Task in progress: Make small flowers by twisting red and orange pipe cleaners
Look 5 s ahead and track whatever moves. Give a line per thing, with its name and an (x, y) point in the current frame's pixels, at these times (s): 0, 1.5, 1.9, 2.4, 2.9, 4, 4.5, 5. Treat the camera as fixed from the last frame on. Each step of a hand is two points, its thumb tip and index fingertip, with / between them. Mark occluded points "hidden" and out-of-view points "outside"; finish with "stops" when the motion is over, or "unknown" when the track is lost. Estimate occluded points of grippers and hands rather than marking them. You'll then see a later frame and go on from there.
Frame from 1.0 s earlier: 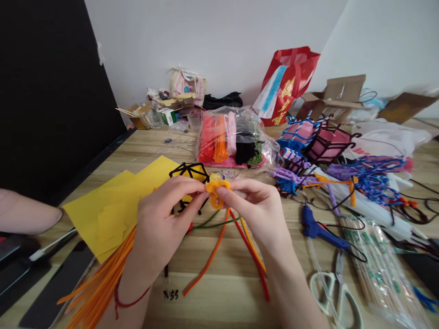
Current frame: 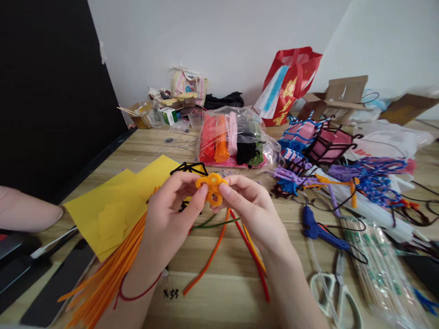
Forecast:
left hand: (208, 187)/(204, 186) (209, 192)/(209, 176) (210, 195)/(211, 176) (206, 181)/(206, 186) (205, 182)/(207, 190) (209, 182)/(206, 192) (208, 175)/(201, 187) (207, 179)/(204, 177)
right hand: (216, 184)/(218, 189) (222, 195)/(226, 186) (222, 193)/(231, 186) (211, 196)/(221, 186) (209, 191)/(216, 181) (210, 192)/(217, 184) (232, 176)/(225, 176) (225, 183)/(225, 178)

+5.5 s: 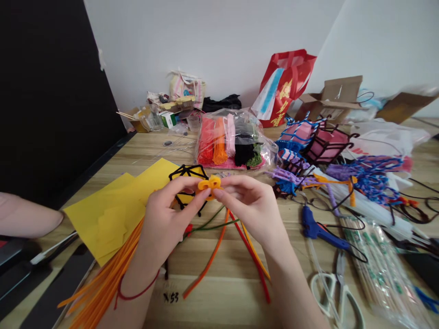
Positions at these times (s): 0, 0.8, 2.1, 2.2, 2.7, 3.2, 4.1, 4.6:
orange pipe cleaner flower: (210, 185) (210, 199) (207, 191) (206, 190) (204, 210) (203, 201) (210, 196) (208, 202)
left hand: (210, 191)/(207, 187) (201, 210)/(201, 206) (194, 205)/(209, 205) (194, 206)/(208, 208) (198, 216)/(197, 217) (220, 205)/(199, 210) (213, 198)/(206, 188) (213, 205)/(203, 194)
right hand: (205, 197)/(216, 187) (217, 197)/(212, 197) (221, 207)/(199, 204) (221, 207)/(201, 205) (221, 204)/(210, 201) (218, 199)/(218, 204) (217, 198)/(224, 200) (223, 200)/(215, 190)

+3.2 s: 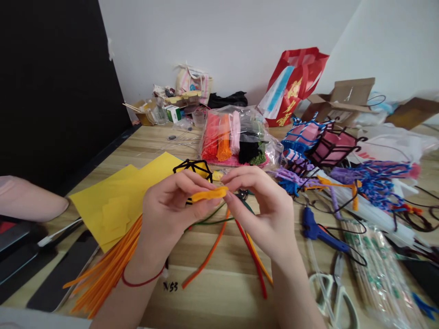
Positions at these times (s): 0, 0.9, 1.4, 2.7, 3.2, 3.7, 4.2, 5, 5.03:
orange pipe cleaner flower: (209, 194) (215, 189) (214, 195) (217, 206) (220, 209) (223, 209) (217, 195) (218, 200) (218, 200)
left hand: (226, 198)/(205, 202) (219, 191)/(212, 182) (219, 198)/(209, 187) (221, 203)/(214, 195) (227, 207)/(218, 201) unknown
right hand: (224, 193)/(224, 197) (223, 191)/(230, 194) (229, 194)/(222, 183) (226, 208)/(220, 201) (228, 209)/(230, 201) (234, 206)/(251, 218) (234, 186)/(231, 183) (224, 200)/(227, 202) (224, 201)/(226, 203)

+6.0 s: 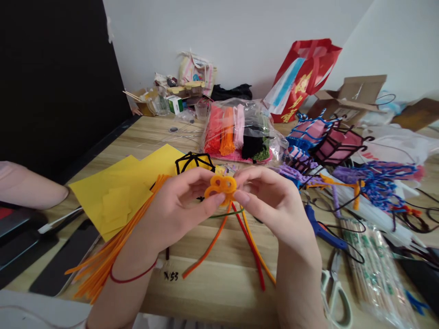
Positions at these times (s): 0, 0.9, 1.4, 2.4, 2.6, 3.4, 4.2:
orange pipe cleaner flower: (222, 187) (224, 195) (220, 198) (222, 197) (223, 193) (224, 204) (227, 199)
left hand: (228, 198)/(225, 188) (224, 200)/(225, 197) unknown
right hand: (227, 196)/(234, 189) (224, 203)/(235, 191) (225, 201)/(232, 197) (235, 193)/(230, 189) (233, 189)/(230, 191) (231, 206)/(233, 208) (235, 191)/(231, 188)

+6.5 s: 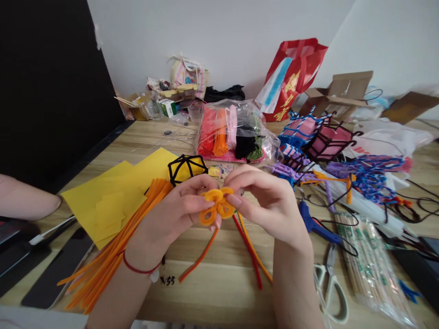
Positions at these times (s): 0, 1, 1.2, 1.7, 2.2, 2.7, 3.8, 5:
orange pipe cleaner flower: (217, 205) (212, 185) (213, 184) (211, 194) (209, 193) (205, 188) (215, 198) (209, 186)
left hand: (229, 205)/(213, 198) (216, 192)/(216, 184) (215, 192)/(214, 183) (216, 196)/(212, 192) (213, 193)/(210, 191) (211, 188)/(206, 183) (222, 197)/(208, 195) (215, 191)/(215, 185)
right hand: (223, 198)/(227, 203) (215, 195)/(222, 192) (213, 197)/(223, 193) (220, 199)/(220, 200) (218, 198)/(216, 199) (222, 187)/(225, 193) (221, 200)/(226, 201) (214, 190)/(218, 184)

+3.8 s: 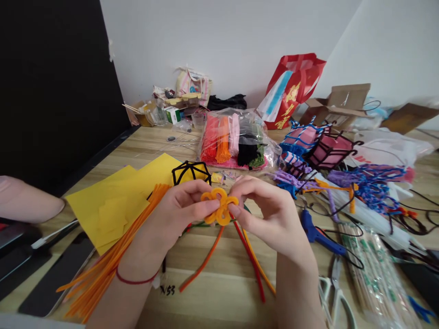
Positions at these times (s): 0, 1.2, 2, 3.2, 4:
orange pipe cleaner flower: (220, 205) (215, 193) (214, 197) (213, 187) (214, 187)
left hand: (227, 204)/(214, 202) (220, 198)/(220, 192) (224, 203)/(218, 200) (218, 185)/(211, 197) (216, 186)/(215, 192)
right hand: (226, 207)/(231, 209) (220, 197)/(223, 191) (219, 202)/(225, 195) (222, 193)/(219, 195) (217, 194)/(223, 194)

